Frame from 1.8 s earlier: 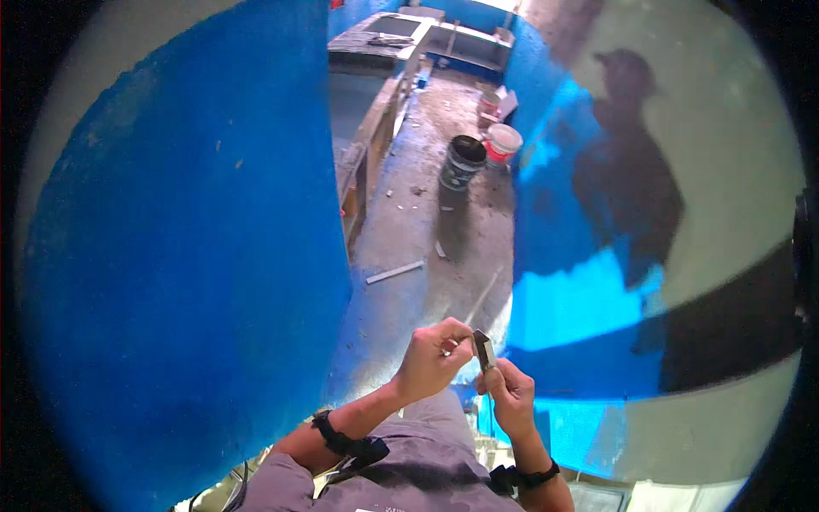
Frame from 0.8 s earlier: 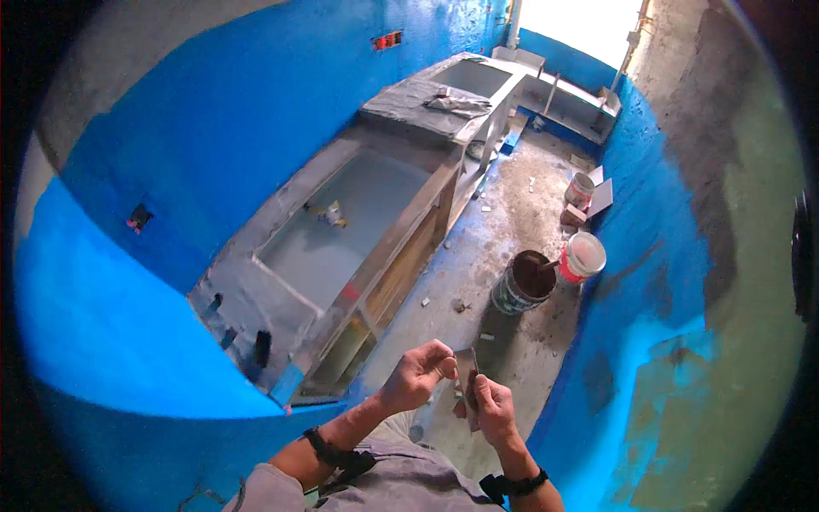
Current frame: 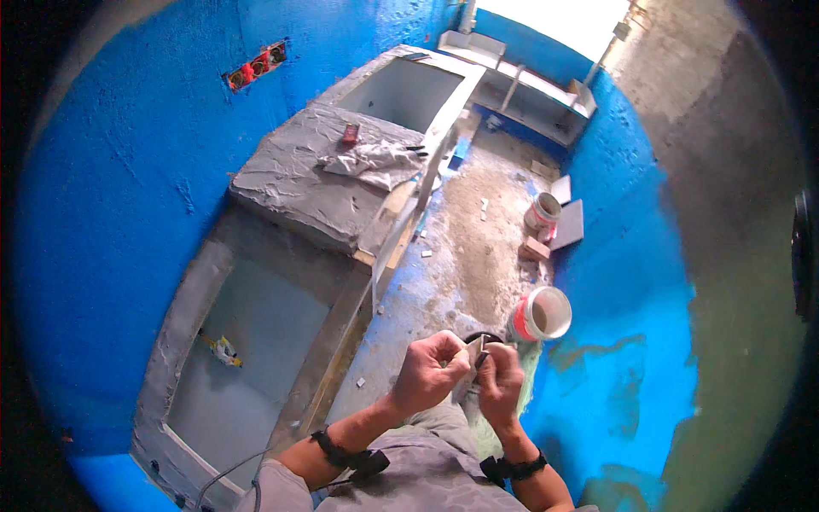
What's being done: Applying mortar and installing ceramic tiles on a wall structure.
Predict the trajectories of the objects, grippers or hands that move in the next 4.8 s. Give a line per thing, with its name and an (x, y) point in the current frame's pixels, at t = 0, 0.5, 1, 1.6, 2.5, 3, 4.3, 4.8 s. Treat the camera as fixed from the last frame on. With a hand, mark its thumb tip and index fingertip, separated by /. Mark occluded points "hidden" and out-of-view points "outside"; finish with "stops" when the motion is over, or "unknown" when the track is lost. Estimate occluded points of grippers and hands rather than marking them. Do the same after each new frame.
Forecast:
metal U-channel edge trim: (479, 355) (497, 193) (532, 139) (544, 105) (570, 111) (588, 106) (554, 74) (538, 75)
strip of protective film: hidden hidden hidden (509, 112) (555, 112) (524, 94) (492, 94) hidden
left hand: (465, 356)/(462, 362) (490, 197)/(486, 189) (526, 136)/(521, 140) (499, 110)/(496, 113) (560, 113)/(556, 115) (529, 95)/(526, 96) (497, 102)/(494, 101) (535, 80)/(532, 83)
right hand: (487, 357)/(483, 355) (497, 204)/(499, 199) (530, 145)/(532, 141) (563, 101)/(563, 101) (569, 109)/(569, 111) (590, 103)/(589, 106) (554, 71)/(552, 75) (538, 72)/(538, 74)

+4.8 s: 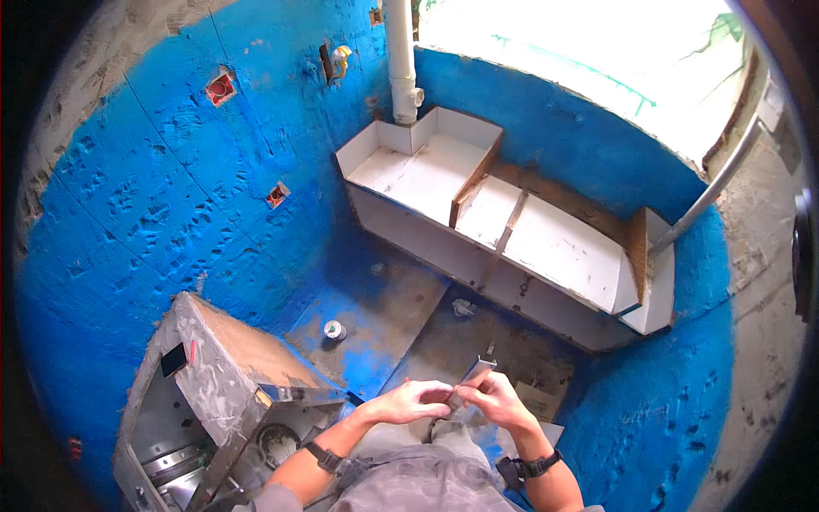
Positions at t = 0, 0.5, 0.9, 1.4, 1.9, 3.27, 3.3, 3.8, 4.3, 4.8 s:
metal U-channel edge trim: (471, 381) (475, 297) (458, 231) (456, 235) (444, 244) (445, 250) (445, 250) (449, 250) stops
left hand: (444, 409)/(448, 398) (449, 310)/(456, 298) (435, 247)/(433, 238) (443, 238)/(444, 226) stops
right hand: (459, 393)/(459, 397) (454, 294)/(467, 292) (451, 234)/(461, 227) (451, 237)/(460, 232) (440, 248)/(444, 236) (455, 245)/(455, 233) stops

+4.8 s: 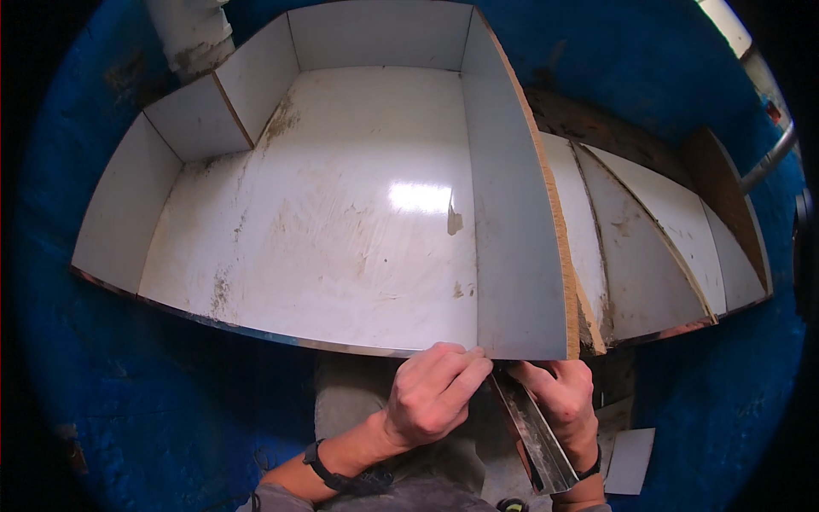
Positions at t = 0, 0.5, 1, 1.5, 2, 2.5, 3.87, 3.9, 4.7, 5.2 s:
metal U-channel edge trim: (532, 433) (539, 431) (530, 420) (523, 407) (505, 384) (447, 373) (478, 345) (479, 345) (538, 341) (533, 343)
left hand: (467, 376)/(484, 357) (471, 371)/(484, 358) (469, 366)/(484, 352) (467, 363)/(481, 353) (461, 367)/(480, 341) (449, 367)/(464, 356) (468, 350)/(472, 342) (470, 351)/(474, 340) (505, 342)/(568, 323) (498, 345)/(555, 330)
right hand: (516, 382)/(510, 358) (520, 380)/(515, 357) (518, 382)/(521, 361) (514, 377)/(522, 354) (508, 372)/(518, 340) (507, 366)/(510, 354) (502, 357)/(527, 331) (503, 356)/(528, 331) (545, 346)/(576, 322) (536, 347)/(568, 319)

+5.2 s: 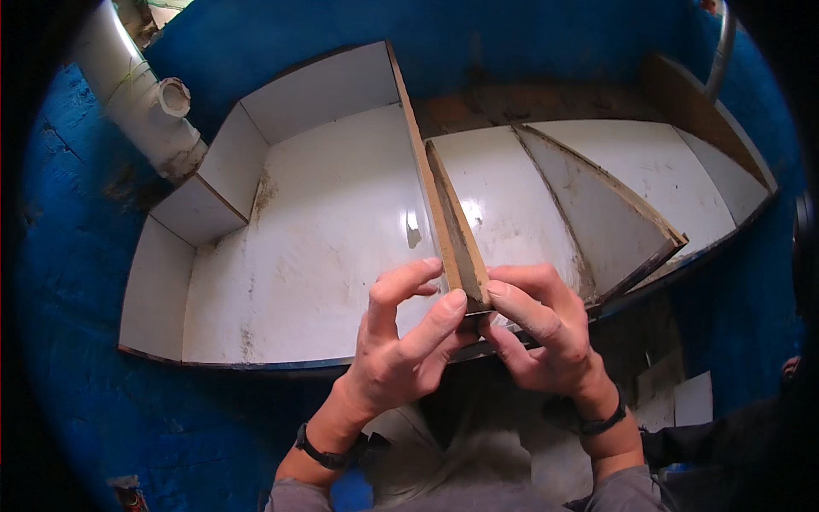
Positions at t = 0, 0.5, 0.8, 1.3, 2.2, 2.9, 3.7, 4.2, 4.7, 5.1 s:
metal U-channel edge trim: (475, 317) (474, 324) (473, 326) (473, 323) (479, 318) (495, 312) (498, 317) (476, 327) (444, 349) (434, 353)
left hand: (462, 329)/(466, 299) (480, 337)/(447, 285) (481, 335)/(442, 292) (479, 329)/(443, 294) (469, 342)/(454, 324) (478, 337)/(459, 323) (480, 338)/(459, 329) (469, 344)/(455, 335) (455, 349)/(447, 333) (455, 347)/(451, 333)
right hand: (492, 321)/(483, 287) (484, 321)/(483, 278) (483, 320)/(482, 283) (487, 315)/(485, 275) (448, 114)/(451, 144) (425, 154)/(442, 160) (429, 150)/(450, 161) (485, 165)/(478, 172) (464, 257)/(457, 235) (464, 259)/(457, 237)

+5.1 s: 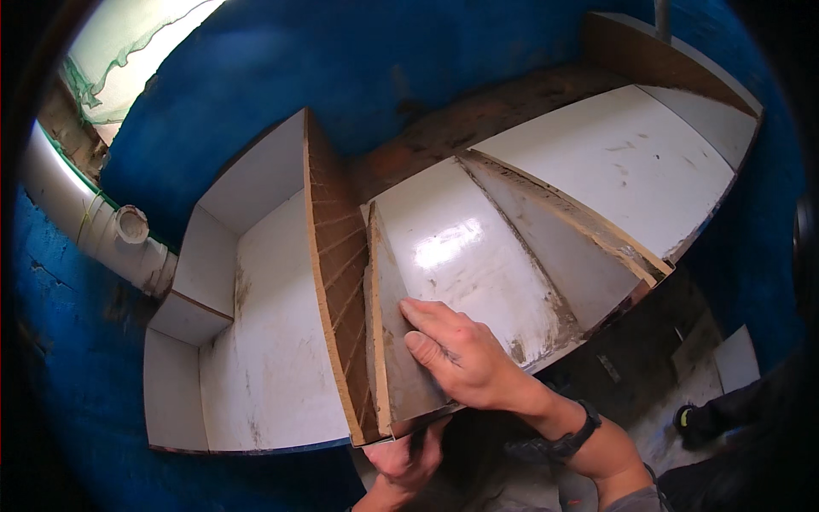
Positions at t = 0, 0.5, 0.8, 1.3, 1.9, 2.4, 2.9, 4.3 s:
metal U-channel edge trim: (403, 433) (405, 430) (415, 427) stops
left hand: (438, 412)/(427, 403) (444, 414)/(431, 404) (448, 415)/(433, 405) (451, 413)/(435, 405) (450, 406)/(439, 404) (353, 317)/(377, 296) (367, 295)/(397, 284) (382, 299)/(401, 292)
right hand: (411, 338)/(409, 309) (417, 336)/(414, 304) (419, 332)/(415, 304) (423, 326)/(416, 301) (422, 318)/(414, 296) (409, 261)/(398, 256) (397, 272)/(380, 265) (397, 269)/(384, 263)

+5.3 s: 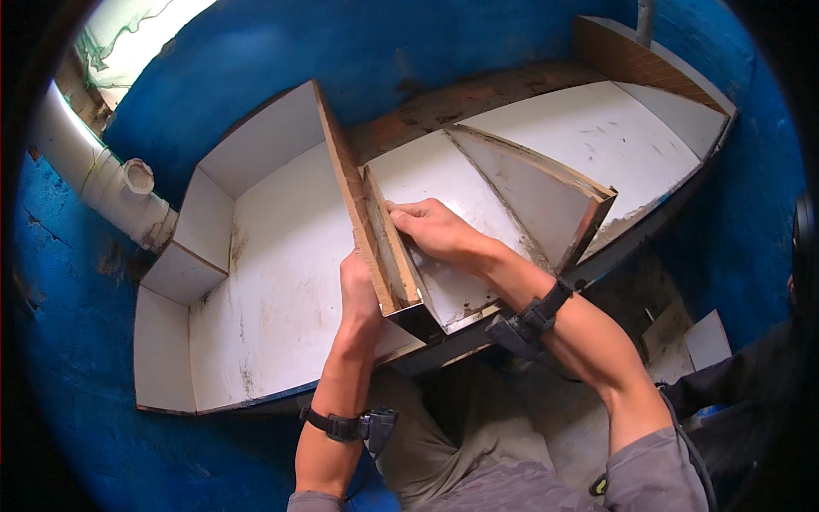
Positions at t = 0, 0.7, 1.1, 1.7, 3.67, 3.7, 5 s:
metal U-channel edge trim: (417, 323) (417, 323) (417, 323) (417, 323) (422, 306) (421, 307) (446, 307)
left hand: (372, 240)/(395, 238) (375, 245)/(395, 246) (373, 233)/(407, 249) (464, 333)/(401, 294) (439, 295)/(423, 262) (439, 295)/(422, 262) (437, 342)/(428, 331)
right hand: (392, 215)/(378, 215) (390, 217)/(380, 220) (398, 215)/(384, 222) (402, 208)/(388, 210) (450, 335)/(442, 304) (449, 335)/(442, 304) (465, 330)/(457, 318)

